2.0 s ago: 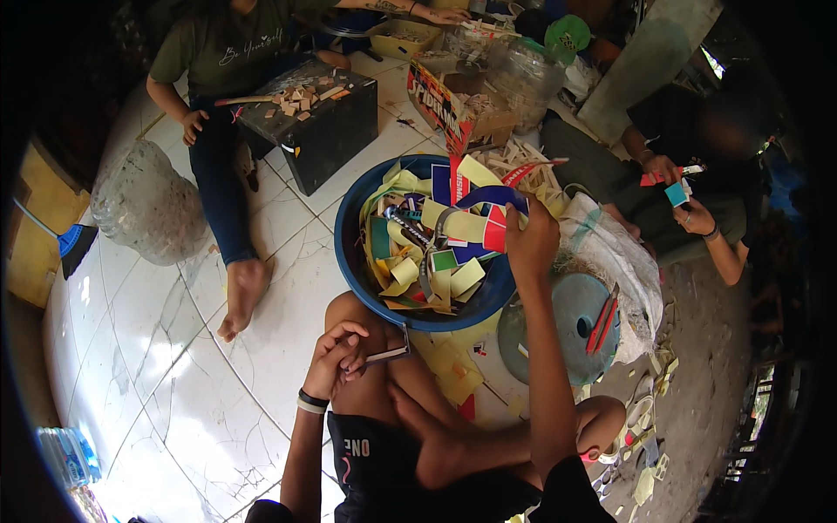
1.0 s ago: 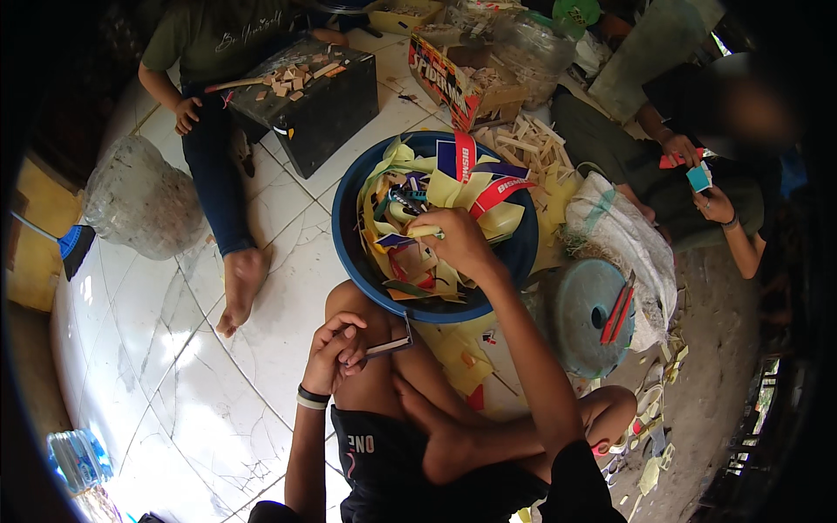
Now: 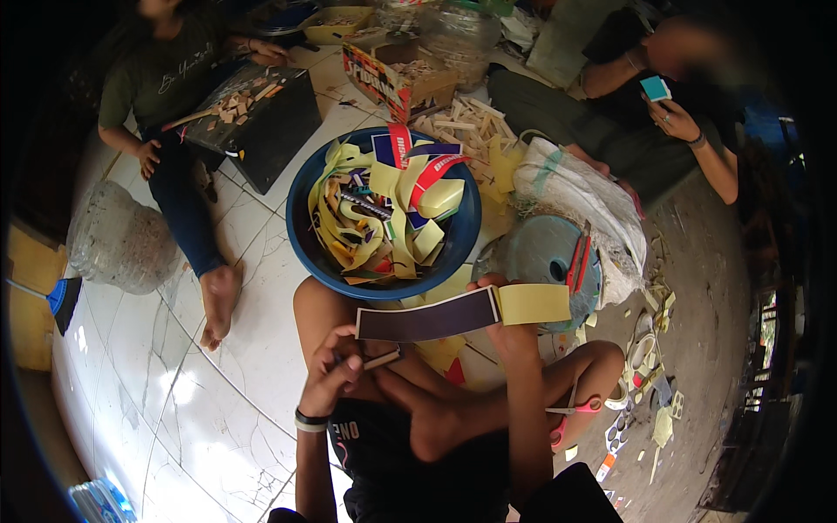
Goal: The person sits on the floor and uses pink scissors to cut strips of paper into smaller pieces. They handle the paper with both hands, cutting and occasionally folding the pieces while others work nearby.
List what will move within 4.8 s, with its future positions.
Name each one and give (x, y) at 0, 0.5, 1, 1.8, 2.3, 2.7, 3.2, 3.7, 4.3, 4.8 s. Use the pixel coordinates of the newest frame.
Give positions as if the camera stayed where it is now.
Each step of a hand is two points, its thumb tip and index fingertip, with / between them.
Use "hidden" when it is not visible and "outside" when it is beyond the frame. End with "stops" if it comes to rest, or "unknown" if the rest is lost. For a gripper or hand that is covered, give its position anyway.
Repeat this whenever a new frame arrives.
dark sticker strip with yellow backing: (460, 312) (433, 365) (416, 352) (438, 320) (444, 325) (440, 327) (441, 340) (454, 377) (455, 389) (455, 394)
pink scissors: (570, 413) (570, 413) (564, 419) (567, 419) (565, 419) (562, 416) (569, 412) (510, 409) stops
small dark-covered wooden craft piece: (381, 358) hidden hidden (398, 306) (406, 303) (408, 296) (416, 306) (451, 336) (457, 347) (458, 352)
left hand: (360, 360)/(361, 335) (399, 350)/(399, 372) (393, 334)/(387, 339) (436, 305)/(429, 300) (448, 310)/(437, 302) (445, 312)/(436, 307) (454, 328)/(445, 321) (478, 371)/(465, 360) (480, 383)/(470, 371) (481, 387)/(470, 376)
right hand: (503, 300)/(486, 284) (501, 394)/(493, 394) (566, 429)/(572, 405) (566, 440)/(583, 409) (551, 443)/(580, 411) (543, 433)/(580, 410) (547, 433)/(565, 404) (491, 448)/(500, 404) (491, 446)/(504, 404) (489, 450)/(503, 412)

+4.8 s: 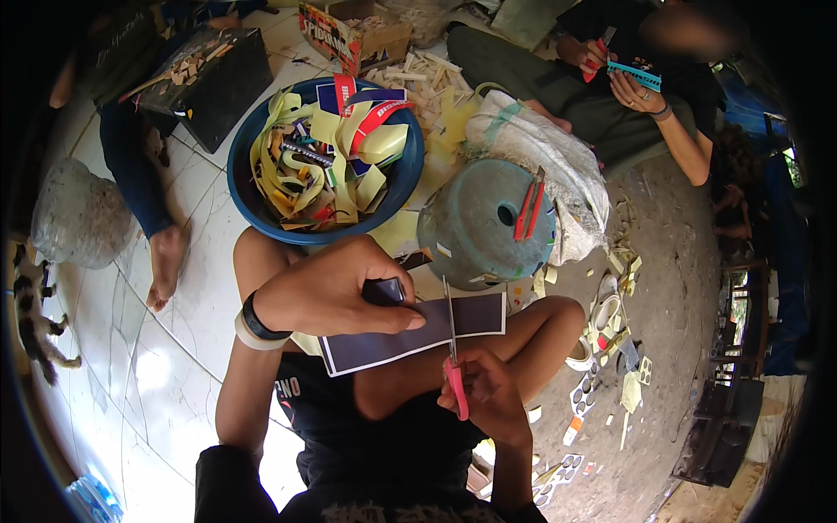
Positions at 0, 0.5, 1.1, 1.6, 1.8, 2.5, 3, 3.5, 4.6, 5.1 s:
dark sticker strip with yellow backing: (390, 340) (392, 357) (328, 394) (304, 227) (349, 235) stops
pink scissors: (454, 363) (453, 367) (391, 389) (433, 410) stops
small dark-covered wooden craft piece: (386, 290) (388, 305) (329, 343) (255, 182) (250, 197) (359, 334) (422, 344) (424, 374) (381, 388) (382, 392)
small dark sticker piece with white edge: hidden hidden (392, 326) (393, 320) (394, 319) (395, 313) (443, 318) (436, 335) stops
left hand: (413, 330)/(401, 317) (415, 347)/(405, 330) (344, 383)/(341, 372) (291, 171)/(278, 163) (281, 187)/(264, 173) (385, 372)/(386, 360) (435, 389)/(446, 369) (414, 341)/(417, 321) (398, 351)/(399, 337) (407, 352)/(409, 342)
right hand: (434, 405)/(447, 363) (431, 412)/(446, 365) (400, 425)/(398, 393) (453, 437)/(450, 397) (463, 410)/(464, 384) (397, 316)/(401, 303) (434, 325)/(433, 308) (428, 341)/(438, 336) (444, 355)/(428, 325) (429, 346)/(431, 327)

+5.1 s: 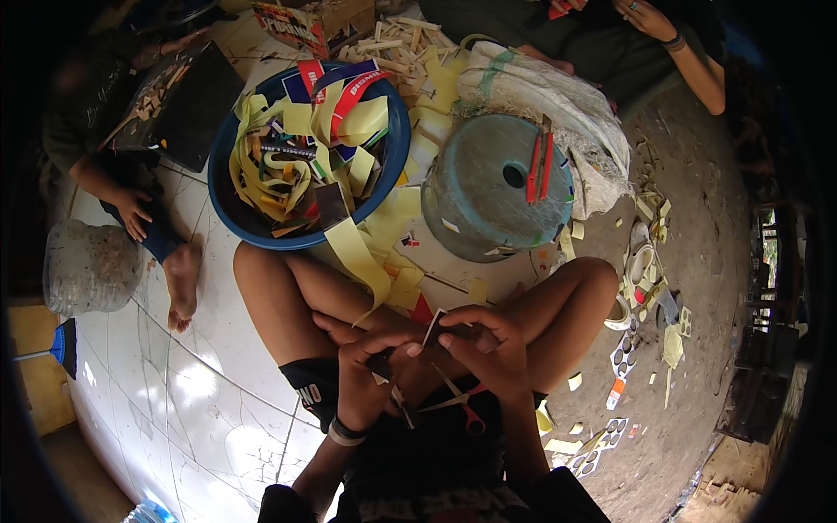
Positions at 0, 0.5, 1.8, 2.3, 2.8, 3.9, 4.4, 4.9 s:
small dark-covered wooden craft piece: (396, 395) (392, 393) (390, 394) (390, 395) (395, 365) (366, 339) (383, 340) (387, 344)
small dark sticker piece with white edge: (442, 332) (438, 328) (442, 327) (441, 328) (414, 322) (465, 299) (421, 351) (416, 349)
left hand: (419, 348)/(420, 337) (415, 342)/(409, 337) (414, 348)/(413, 334) (410, 347)/(412, 333) (415, 345)/(418, 329) (373, 355)/(360, 293) (382, 361)/(380, 297) (389, 366)/(389, 299)
right hand: (443, 338)/(442, 318) (438, 341)/(437, 321) (444, 336)/(442, 318) (443, 338)/(442, 320) (429, 343)/(434, 325) (506, 313)/(492, 288) (442, 354)/(455, 298) (427, 351)/(436, 294)

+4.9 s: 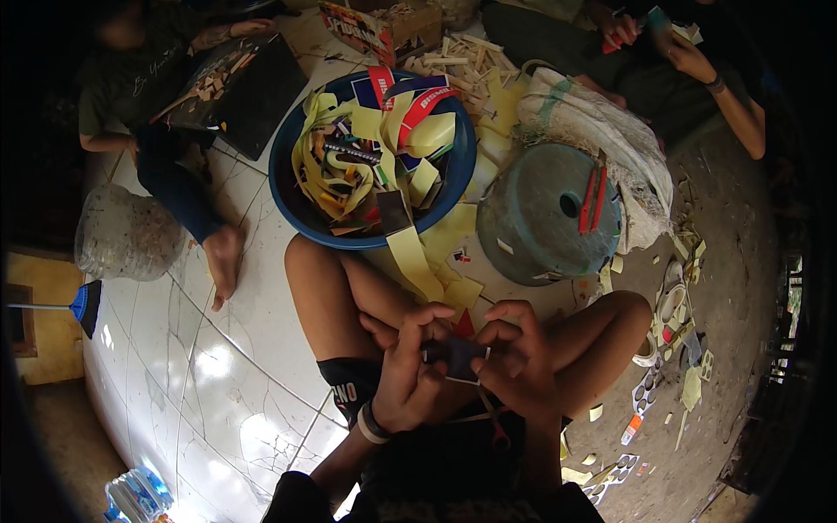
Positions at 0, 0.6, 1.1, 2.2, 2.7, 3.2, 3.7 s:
small dark-covered wooden craft piece: (438, 352) (439, 354) (442, 352) (456, 354) (456, 348) (453, 352) (454, 359)
small dark sticker piece with white edge: (467, 360) (465, 361) (466, 352) (480, 339) stops
left hand: (437, 373)/(446, 309) (438, 368)/(446, 319) (442, 369)/(446, 311) (455, 361)/(448, 339) (457, 354)/(452, 339) (453, 359)/(446, 343) (455, 361)/(441, 342)
right hand: (473, 363)/(490, 310) (472, 365)/(487, 310) (476, 356)/(507, 293) (477, 363)/(513, 306) (472, 361)/(509, 322) (466, 363)/(510, 318) (476, 362)/(525, 311)

